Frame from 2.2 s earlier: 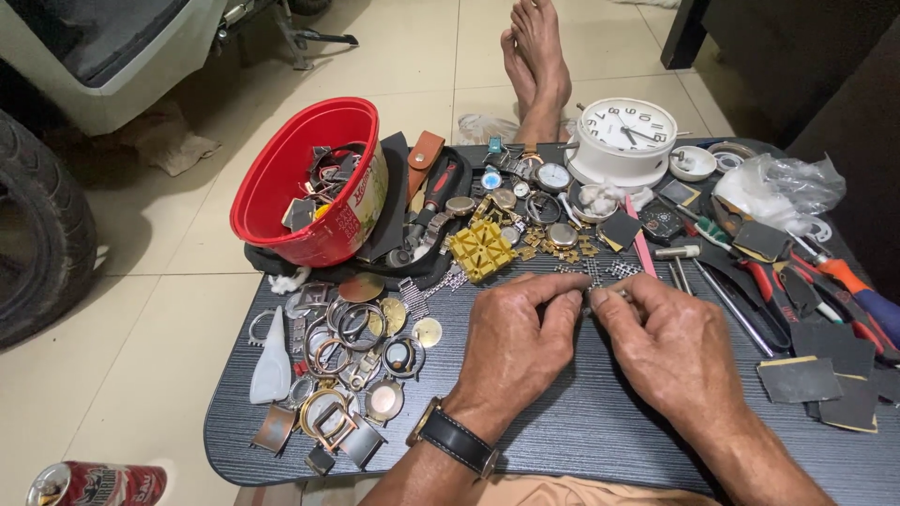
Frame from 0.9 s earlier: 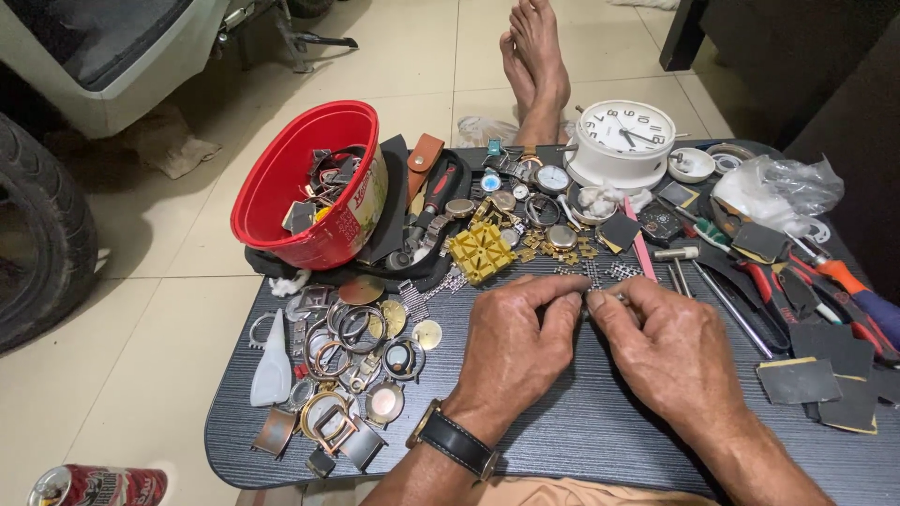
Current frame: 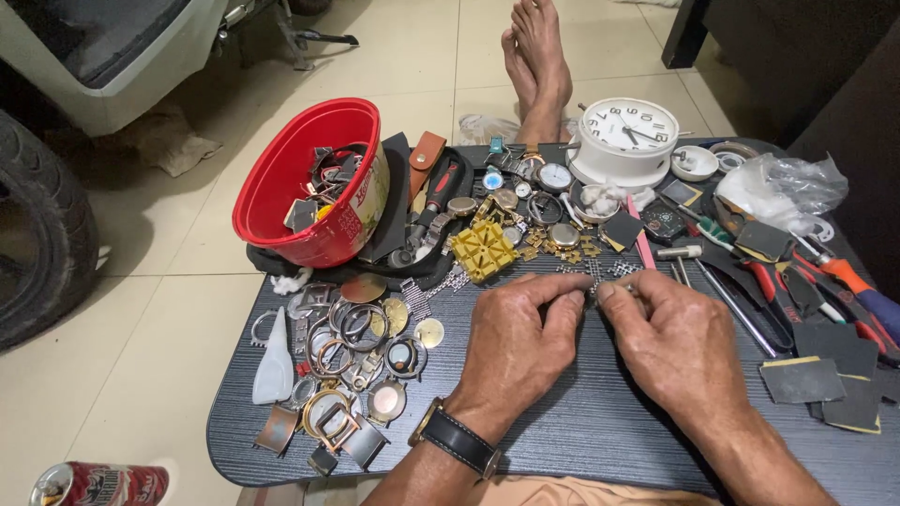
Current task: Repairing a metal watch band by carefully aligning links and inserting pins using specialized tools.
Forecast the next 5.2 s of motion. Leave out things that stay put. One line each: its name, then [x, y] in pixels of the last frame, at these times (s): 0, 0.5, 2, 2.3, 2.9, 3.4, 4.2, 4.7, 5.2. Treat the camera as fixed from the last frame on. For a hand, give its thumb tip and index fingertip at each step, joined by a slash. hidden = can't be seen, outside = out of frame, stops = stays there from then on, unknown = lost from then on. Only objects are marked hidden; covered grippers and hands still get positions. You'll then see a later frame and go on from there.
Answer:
right hand: [611, 293]/[616, 309] [609, 293]/[612, 307] [607, 295]/[613, 310] [609, 297]/[613, 309] [611, 294]/[614, 309] [609, 296]/[613, 309] [615, 292]/[616, 303] [602, 301]/[612, 327] [605, 298]/[608, 310]

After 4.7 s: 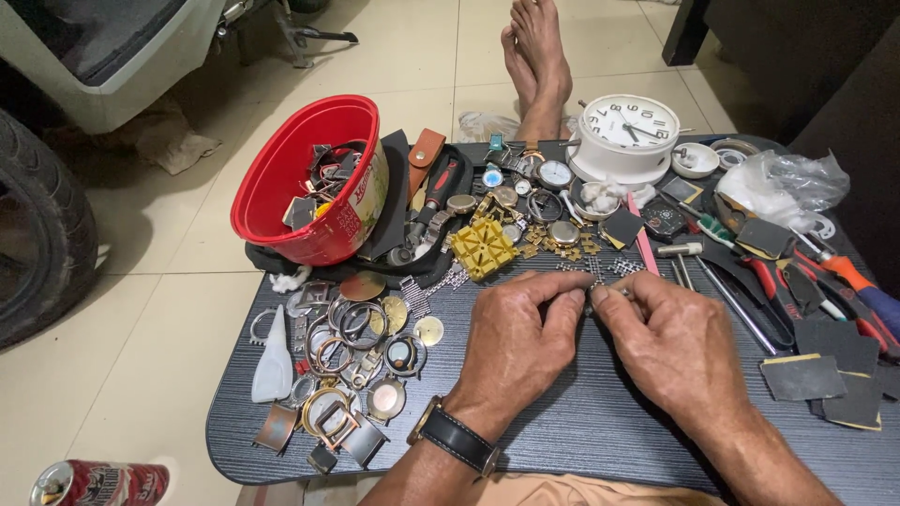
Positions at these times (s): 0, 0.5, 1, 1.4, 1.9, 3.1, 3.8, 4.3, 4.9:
small folded sandpaper piece: [623, 292] [624, 290] [623, 291] [623, 291] [629, 286] [630, 284] [630, 286] [632, 280] [638, 282]
left hand: [573, 299]/[588, 281] [573, 300]/[588, 281] [575, 301]/[589, 281] [573, 299]/[588, 282] [573, 299]/[588, 280] [575, 300]/[590, 281] [564, 302]/[592, 279] [579, 317]/[593, 281] [561, 317]/[590, 278]
right hand: [604, 299]/[614, 325] [607, 296]/[610, 309] [606, 298]/[612, 315] [605, 297]/[611, 315] [612, 292]/[617, 305] [614, 289]/[617, 307] [612, 293]/[615, 306] [617, 286]/[617, 300] [622, 284]/[622, 304]

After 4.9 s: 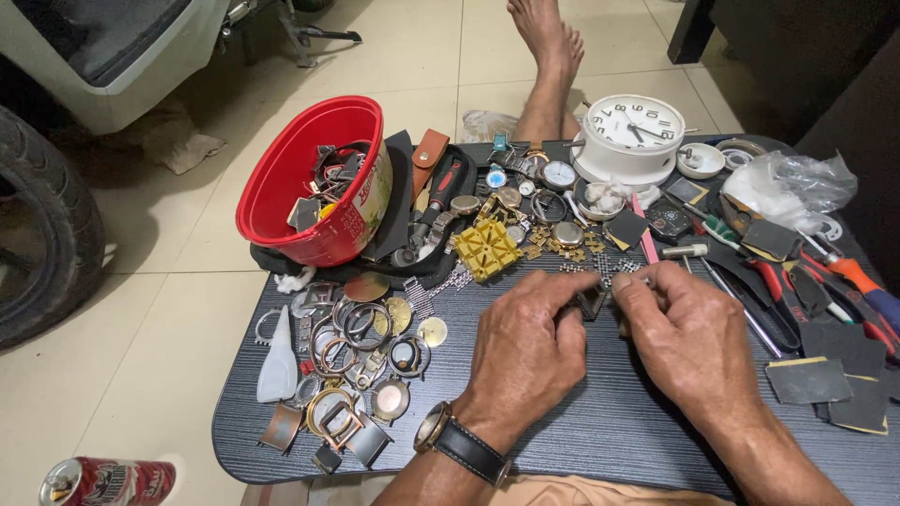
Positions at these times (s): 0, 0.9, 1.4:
left hand: [564, 317]/[592, 279] [569, 314]/[591, 276] [580, 299]/[584, 293]

